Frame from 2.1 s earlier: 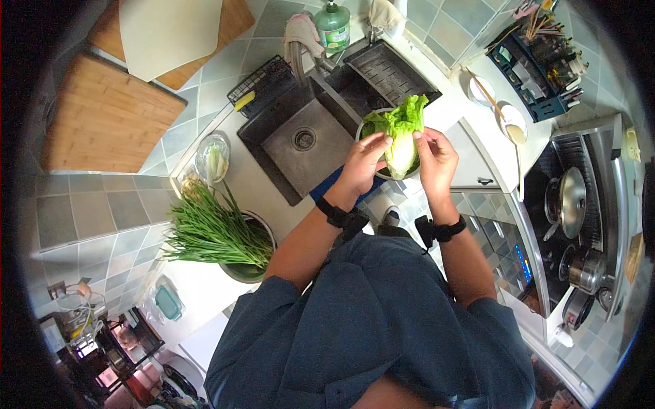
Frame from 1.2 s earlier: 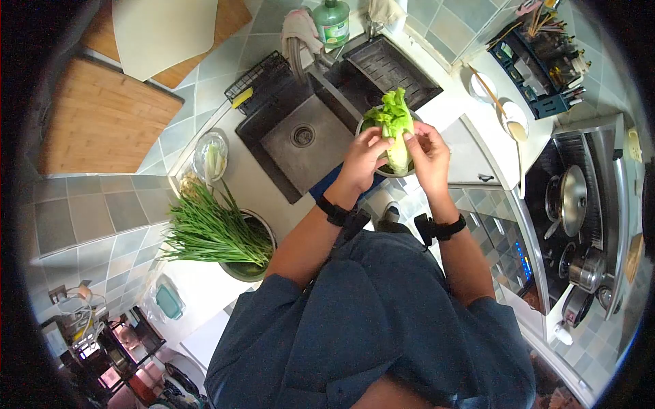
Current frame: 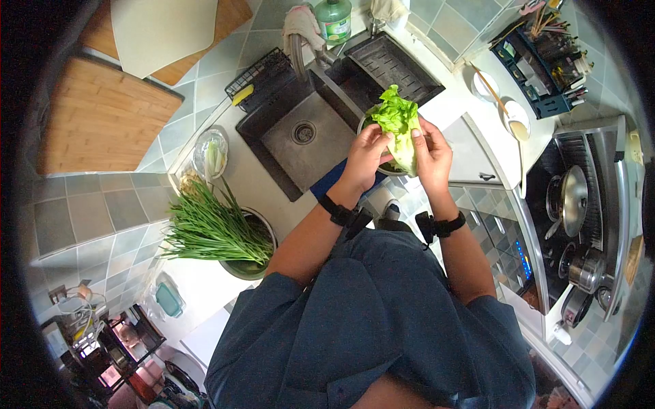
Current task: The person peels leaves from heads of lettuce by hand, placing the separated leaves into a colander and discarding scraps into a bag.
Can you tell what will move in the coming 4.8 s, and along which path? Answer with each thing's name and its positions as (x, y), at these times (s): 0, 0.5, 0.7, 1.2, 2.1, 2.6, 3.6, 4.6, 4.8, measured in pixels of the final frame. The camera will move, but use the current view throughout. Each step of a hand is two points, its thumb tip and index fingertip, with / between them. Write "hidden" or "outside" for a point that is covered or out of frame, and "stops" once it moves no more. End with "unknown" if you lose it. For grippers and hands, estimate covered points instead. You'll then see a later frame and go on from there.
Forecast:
head of green lettuce: (399, 129) (398, 128) (397, 129) (393, 140) (390, 151) (395, 151) (386, 150) (350, 146) (371, 146)
large green lettuce leaf: hidden hidden hidden hidden hidden hidden (438, 135) (395, 139) (405, 135)
left hand: (392, 134)/(392, 129) (389, 133)/(388, 126) (392, 136)/(396, 131) (385, 140)/(391, 127) (376, 144)/(391, 137) (383, 147)/(394, 138) (375, 138)/(385, 135) (335, 139)/(346, 134) (356, 140)/(363, 131)
right hand: (415, 132)/(415, 121) (412, 136)/(416, 123) (410, 141)/(416, 124) (403, 145)/(402, 126) (408, 143)/(404, 139) (399, 158)/(399, 135) (427, 157)/(425, 133) (412, 138)/(420, 127) (395, 148)/(385, 149)

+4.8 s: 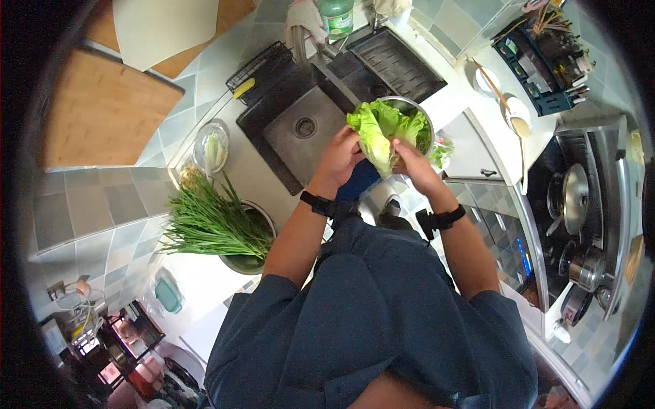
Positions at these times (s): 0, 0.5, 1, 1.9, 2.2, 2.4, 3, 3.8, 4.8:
head of green lettuce: (374, 139) (403, 125) (404, 129) (408, 131) (410, 132) (409, 135) (409, 139) (408, 135) (401, 133)
left hand: (359, 132)/(365, 123) (392, 137)/(393, 126) (397, 151)/(399, 127) (404, 160)/(403, 130) (406, 162)/(407, 139) (404, 161)/(402, 133) (403, 167)/(405, 139) (394, 158)/(387, 131) (396, 153)/(387, 124)
right hand: (398, 141)/(387, 143) (404, 140)/(404, 135) (415, 145)/(415, 138) (419, 132)/(424, 127) (424, 132)/(430, 128) (425, 131)/(432, 126) (425, 134)/(429, 131) (425, 132)/(431, 117) (430, 133)/(428, 122)

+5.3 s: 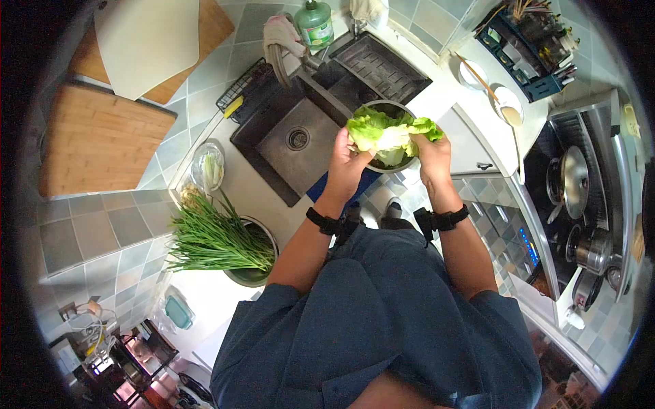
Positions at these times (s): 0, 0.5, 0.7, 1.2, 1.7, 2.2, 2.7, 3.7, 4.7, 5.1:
head of green lettuce: (372, 132) (332, 124) (327, 122) (346, 130) (373, 130) (376, 139) (377, 143) (368, 144) (339, 146) (351, 144)
large green lettuce leaf: (420, 130) (415, 135) (414, 135) (386, 137) hidden hidden hidden hidden hidden hidden
left hand: (373, 150)/(365, 126) (342, 137)/(341, 119) (333, 139)/(337, 123) (335, 144)/(353, 133) (371, 162)/(368, 135) (368, 162)/(372, 141) (370, 162)/(374, 140) (363, 143)/(361, 128) (322, 137)/(351, 130) (343, 137)/(368, 116)
right hand: (413, 133)/(414, 123) (418, 133)/(421, 126) (422, 131)/(424, 124) (397, 129)/(407, 118) (388, 132)/(385, 116) (390, 137)/(383, 128) (388, 149)/(380, 139) (387, 140)/(387, 133) (396, 136)/(407, 124) (384, 145)/(379, 137)

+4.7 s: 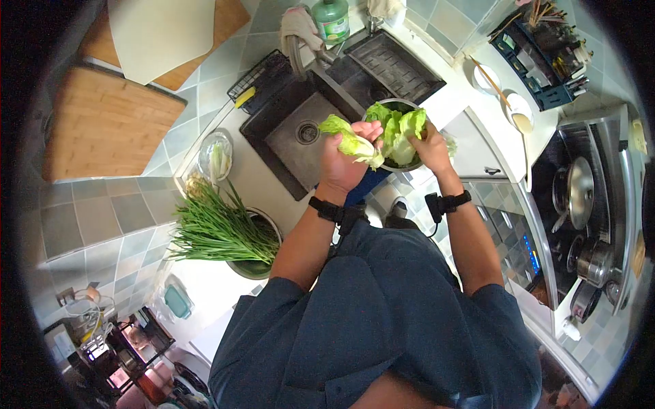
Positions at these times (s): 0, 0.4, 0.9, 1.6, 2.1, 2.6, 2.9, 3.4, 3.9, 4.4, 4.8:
head of green lettuce: (353, 142) (366, 140) (377, 140) (389, 132) (396, 131) (396, 125) (395, 121) (417, 114) (438, 118) (429, 126) (410, 134)
light green lettuce leaf: hidden hidden hidden hidden (374, 116) (370, 116) (368, 115) (377, 123) (382, 125) (377, 132) hidden
left hand: (337, 132)/(366, 127) (358, 133)/(384, 113) (374, 140)/(397, 114) (379, 132)/(383, 123) (374, 126)/(383, 118) (378, 122)/(382, 116) (379, 121)/(380, 116) (380, 122)/(383, 117) (385, 132)/(382, 125) (370, 133)/(362, 129) (409, 132)/(413, 124)
right hand: (409, 136)/(421, 124) (399, 143)/(394, 135) (390, 149)/(388, 146) (405, 139)/(406, 136) (413, 136)/(409, 134) (406, 145)/(410, 124) (403, 151)/(412, 124) (410, 143)/(414, 127) (437, 149)/(428, 133) (431, 152)/(418, 136) (425, 157)/(412, 148)

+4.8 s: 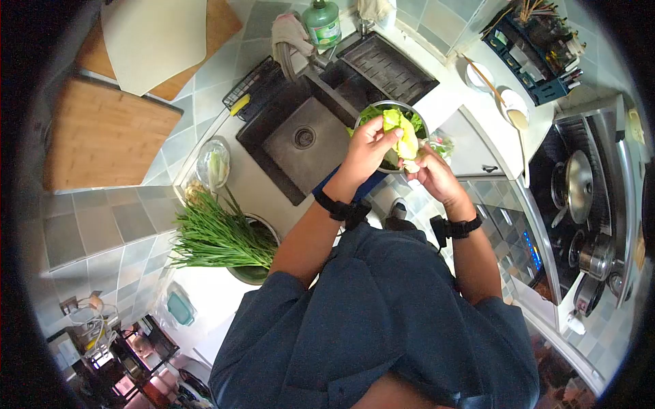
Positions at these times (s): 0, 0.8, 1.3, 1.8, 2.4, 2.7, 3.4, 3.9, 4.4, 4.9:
head of green lettuce: (402, 135) (415, 134) (438, 136) (416, 140) (400, 140) (400, 147) (405, 146) (399, 156) (398, 159) (398, 167)
light green lettuce leaf: hidden (381, 125) (376, 128) (369, 135) hidden hidden hidden hidden hidden hidden
left hand: (400, 133)/(405, 125) (377, 123)/(382, 121) (366, 126)/(369, 125) (369, 137)/(363, 130) (385, 140)/(374, 115) (397, 151)/(399, 135) (406, 151)/(407, 141) (388, 137)/(398, 129) (391, 146)/(394, 136) (390, 147)/(395, 141)
right hand: (419, 157)/(405, 149) (419, 150)/(412, 133) (433, 148)/(426, 137) (424, 153)/(423, 140) (423, 157)/(422, 140) (422, 160)/(421, 140) (420, 155)/(425, 139) (421, 162)/(420, 145) (424, 167)/(418, 150) (417, 169)/(415, 153)

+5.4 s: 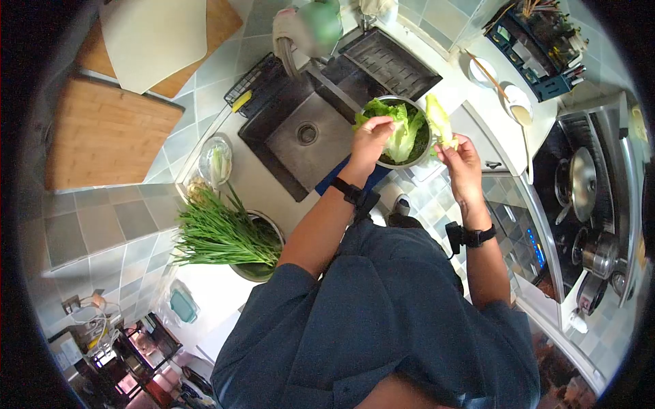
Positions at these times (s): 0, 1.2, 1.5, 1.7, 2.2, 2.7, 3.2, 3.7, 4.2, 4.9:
head of green lettuce: (440, 122) (427, 126) (439, 122) (439, 127) (432, 137) (424, 147) (422, 156) (421, 163) (420, 156) (473, 144)
left hand: (393, 126)/(392, 119) (415, 142)/(415, 133) (409, 142)/(408, 132) (398, 131)/(394, 124) (415, 143)/(414, 114) (417, 144)/(420, 127) (415, 160)/(417, 149) (410, 162)/(414, 155) (410, 156)/(414, 150) (417, 139)/(420, 136)
right hand: (447, 145)/(449, 136) (427, 146)/(439, 138) (436, 138)/(447, 132) (443, 141)/(446, 130) (442, 145)/(434, 133) (425, 153)/(426, 139) (424, 163)/(423, 152) (426, 170)/(422, 155) (423, 164)/(422, 148) (473, 147)/(476, 136)

